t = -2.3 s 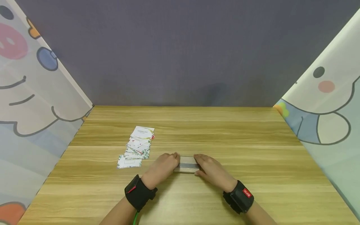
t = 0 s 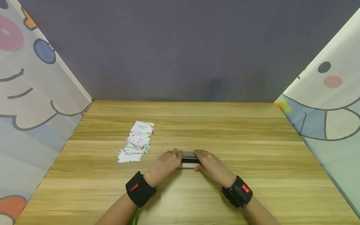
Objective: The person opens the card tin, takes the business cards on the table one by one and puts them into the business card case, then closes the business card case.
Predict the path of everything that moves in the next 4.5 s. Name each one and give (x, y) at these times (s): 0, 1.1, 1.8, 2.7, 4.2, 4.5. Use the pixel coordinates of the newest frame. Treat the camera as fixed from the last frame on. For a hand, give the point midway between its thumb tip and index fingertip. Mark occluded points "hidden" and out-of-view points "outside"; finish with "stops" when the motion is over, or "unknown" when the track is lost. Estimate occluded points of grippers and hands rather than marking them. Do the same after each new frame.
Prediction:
business card with red flowers: (152, 132) (152, 132) (152, 132) (152, 132) (148, 146) (146, 147)
left hand: (177, 157) (178, 143) (144, 146) (143, 154) stops

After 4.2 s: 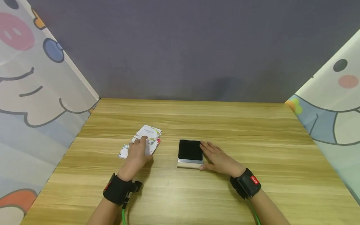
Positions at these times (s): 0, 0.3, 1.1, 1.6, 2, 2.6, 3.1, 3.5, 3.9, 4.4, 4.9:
business card with red flowers: (151, 145) (150, 147) (153, 149) (183, 145) (191, 148) (191, 155) stops
left hand: (146, 149) (147, 151) (145, 144) (177, 142) (189, 144) (189, 153) (188, 156) (187, 158) (175, 150) (152, 130) (149, 129)

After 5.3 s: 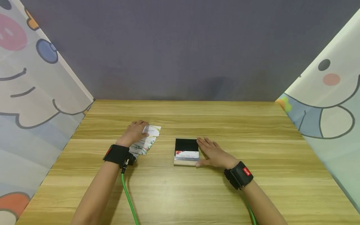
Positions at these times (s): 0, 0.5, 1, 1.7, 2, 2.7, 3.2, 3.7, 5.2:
business card with yellow curves: (150, 131) (150, 129) (155, 127) (182, 143) (187, 146) (187, 152) stops
left hand: (146, 130) (145, 130) (148, 124) (178, 139) (183, 142) (184, 150) (184, 154) (184, 154) (146, 132)

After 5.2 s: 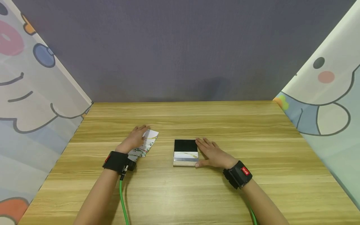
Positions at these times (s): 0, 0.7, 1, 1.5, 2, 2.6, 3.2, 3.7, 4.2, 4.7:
business card with yellow curves: (149, 134) (149, 133) (149, 133) (148, 134) (149, 135) (161, 135) (181, 142) (187, 147) (187, 149) (187, 154)
left hand: (145, 133) (144, 134) (145, 134) (146, 135) (144, 132) (154, 130) (177, 138) (184, 143) (185, 145) (185, 151)

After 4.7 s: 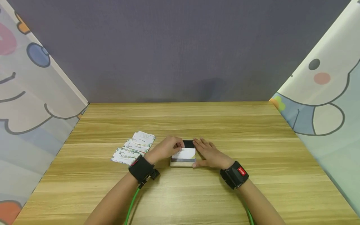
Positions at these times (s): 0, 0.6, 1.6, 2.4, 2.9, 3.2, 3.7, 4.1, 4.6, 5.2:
business card with green leaves: (143, 137) (143, 137) (143, 137) (147, 138) (146, 138) (145, 137) (145, 138) (150, 137) (161, 138) (178, 142)
left hand: (182, 151) (182, 156) (148, 139) (139, 138) (140, 138) (139, 138) (137, 135) (142, 134) (155, 135) (173, 139)

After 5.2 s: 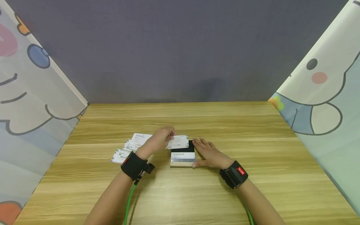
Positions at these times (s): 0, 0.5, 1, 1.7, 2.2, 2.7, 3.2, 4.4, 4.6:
business card with green leaves: (178, 142) (183, 149) (183, 152) (184, 156) stops
left hand: (173, 139) (180, 145) (181, 151) (181, 157) (179, 154) (156, 143) (139, 140) (136, 141) (136, 141)

